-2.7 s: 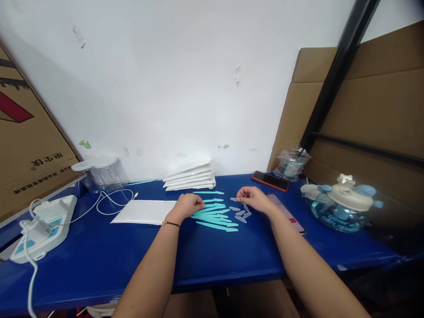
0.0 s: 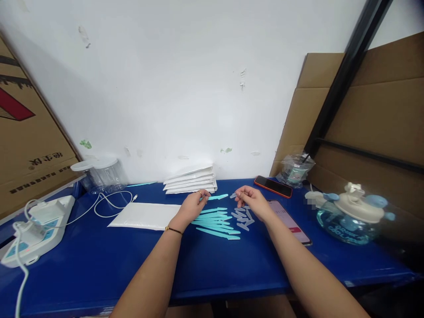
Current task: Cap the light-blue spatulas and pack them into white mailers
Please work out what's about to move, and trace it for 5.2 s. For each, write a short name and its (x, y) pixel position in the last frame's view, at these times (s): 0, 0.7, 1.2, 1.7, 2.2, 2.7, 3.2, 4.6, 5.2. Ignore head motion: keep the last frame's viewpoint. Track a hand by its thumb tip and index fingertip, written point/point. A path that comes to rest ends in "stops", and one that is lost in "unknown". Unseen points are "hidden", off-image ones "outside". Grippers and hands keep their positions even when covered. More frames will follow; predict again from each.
clear plastic cap: hidden hidden (246, 207) (237, 201) (232, 205) hidden hidden hidden hidden
left hand: (207, 197)/(209, 198) (212, 200)/(214, 201) (207, 202)/(207, 199) (209, 209)/(208, 211) (211, 208)/(209, 209) (207, 202)/(207, 199) (211, 214)/(210, 215) (211, 203)/(210, 204) (210, 211)/(209, 213)
right hand: (237, 192)/(237, 194) (230, 197)/(230, 200) (251, 207)/(250, 207) (239, 203)/(240, 203) (234, 206)/(235, 206) (244, 202)/(242, 203) (243, 207)/(242, 209) (241, 198)/(242, 201) (236, 206)/(236, 207)

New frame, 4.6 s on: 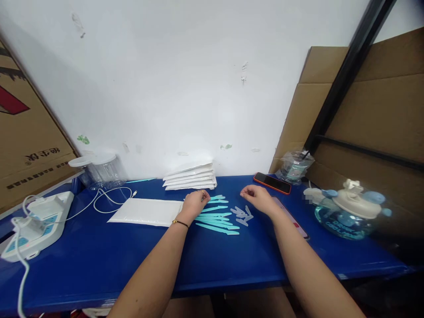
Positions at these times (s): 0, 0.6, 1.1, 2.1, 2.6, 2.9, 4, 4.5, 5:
left hand: (211, 199)/(209, 200) (210, 207)/(208, 209) (211, 204)/(210, 205) (212, 212)/(211, 210) (209, 205)/(210, 207) (212, 202)/(213, 205) (213, 214)/(212, 214) (214, 207)/(212, 208) (215, 210)/(213, 206)
right hand: (241, 195)/(241, 197) (235, 202)/(236, 203) (231, 203)/(229, 204) (240, 204)/(241, 204) (237, 203)/(237, 204) (234, 203)/(234, 204) (232, 207)/(233, 208) (229, 208)/(228, 209) (243, 218)/(242, 214)

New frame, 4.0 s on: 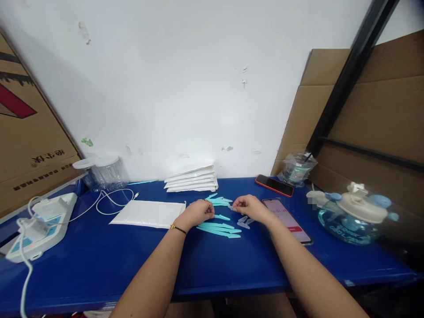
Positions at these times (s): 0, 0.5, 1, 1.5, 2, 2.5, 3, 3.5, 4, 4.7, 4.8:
light-blue spatula: hidden hidden hidden hidden (224, 230) (224, 229) (222, 216) (223, 211) (220, 205) hidden hidden
light-blue spatula: hidden hidden hidden (220, 232) (220, 232) (220, 232) (220, 232) (220, 232) (220, 232) (224, 219) (224, 217)
clear plastic cap: hidden hidden (244, 225) (244, 225) (244, 225) (241, 224) (242, 205) (235, 210) hidden hidden hidden
clear plastic cap: hidden hidden hidden (259, 223) (259, 223) (259, 223) (259, 223) (259, 223) (259, 223) (240, 214) (241, 216)
left hand: (214, 216)/(213, 216) (215, 209)/(213, 210) (216, 212)/(215, 208) (211, 213)/(211, 215) (215, 211)/(213, 213) (217, 229)/(216, 222) (212, 215)/(213, 216) (213, 211)/(214, 213) (213, 206)/(216, 205) (215, 219)/(216, 221) (215, 217)/(216, 219)
right hand: (233, 209)/(234, 210) (231, 210)/(229, 211) (244, 221)/(243, 217) (238, 212)/(239, 211) (231, 214)/(232, 213) (247, 231)/(244, 223) (241, 208)/(239, 208) (240, 211)/(238, 213) (243, 206)/(239, 206) (246, 219)/(246, 217) (246, 220)/(247, 217)

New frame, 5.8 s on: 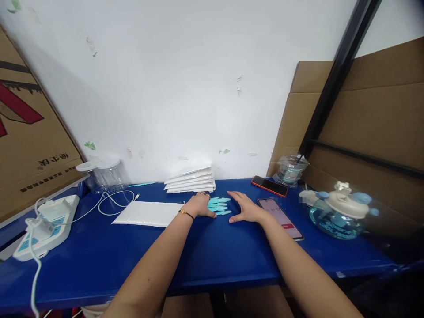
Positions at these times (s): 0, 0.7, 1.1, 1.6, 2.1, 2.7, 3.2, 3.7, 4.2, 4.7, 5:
white padded mailer: (148, 214) (148, 214) (148, 214) (148, 214) (148, 214) (154, 216) (207, 203) (208, 197) (206, 215) (204, 210) (204, 210)
bunch of light-blue spatulas: (218, 206) (223, 215) (230, 215) (229, 237) (264, 267) (264, 231) (265, 163) (259, 180) (219, 187) hidden hidden
left hand: (215, 219)/(211, 201) (217, 217)/(215, 207) (234, 209)/(230, 198) (239, 230)/(236, 232) (211, 271)/(218, 228) (177, 225)/(183, 209) (224, 203)/(219, 175) (227, 205)/(217, 172) (228, 195)/(212, 168) (228, 206)/(200, 169) (216, 210)/(214, 185)
right hand: (231, 223)/(228, 192) (230, 211)/(222, 206) (228, 191)/(222, 184) (221, 213)/(218, 196) (249, 219)/(249, 233) (254, 197)/(250, 199) (254, 144)/(242, 148) (243, 154)/(230, 158) (209, 174)/(210, 169) (210, 193)/(222, 160) (213, 211)/(207, 175)

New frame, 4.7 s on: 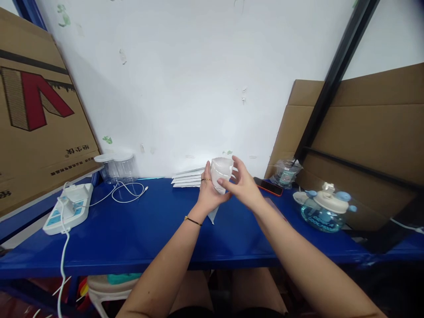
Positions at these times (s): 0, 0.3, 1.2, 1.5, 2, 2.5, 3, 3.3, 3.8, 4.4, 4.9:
white padded mailer: (219, 185) (217, 188) (251, 165) (240, 178) (244, 179) stops
white padded mailer: (189, 170) (189, 170) (189, 170) (189, 170) (192, 164) (212, 180) (221, 196) (220, 198) (216, 188) (211, 181) (178, 200)
left hand: (232, 194)/(209, 163) (221, 199)/(219, 178) (209, 192)/(208, 185) (209, 194)/(210, 190) (206, 193)/(205, 184) (211, 195)/(205, 168) (211, 205)/(217, 188) (209, 209)/(217, 192) (214, 198)/(222, 187) (212, 196)/(221, 182) (174, 209)/(185, 194)
right hand: (219, 179)/(229, 155) (221, 195)/(217, 166) (265, 158)/(265, 160) (254, 174)/(253, 176) (209, 163)/(208, 163) (221, 170)/(219, 167) (244, 193)/(241, 189) (244, 196)/(242, 191) (240, 195)/(234, 194) (234, 194)/(235, 200) (242, 189)/(245, 200)

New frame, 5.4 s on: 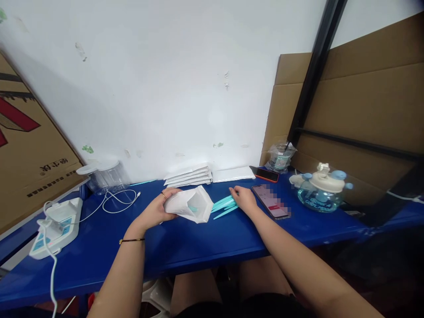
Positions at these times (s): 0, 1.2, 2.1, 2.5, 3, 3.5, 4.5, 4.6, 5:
white padded mailer: (184, 204) (198, 181) (152, 215) (147, 216) stops
light-blue spatula: hidden hidden hidden (217, 195) (213, 191) (209, 190) (213, 187) stops
light-blue spatula: hidden hidden hidden hidden hidden hidden (221, 203) (221, 200) (215, 189)
left hand: (176, 214)/(182, 194) (200, 183)/(206, 178) (170, 214)/(169, 192) (210, 197)/(210, 197) (203, 192)/(203, 195) (208, 193)/(208, 192) (213, 202)/(212, 203) (213, 201)/(212, 204) (205, 193)/(204, 196)
right hand: (230, 189)/(234, 197) (236, 189)/(233, 189) (232, 190)/(229, 189) (228, 196)/(228, 195) (231, 188)/(232, 188) (233, 197)/(232, 195) (234, 200)/(233, 200) (232, 198)/(232, 198) (234, 190)/(234, 191)

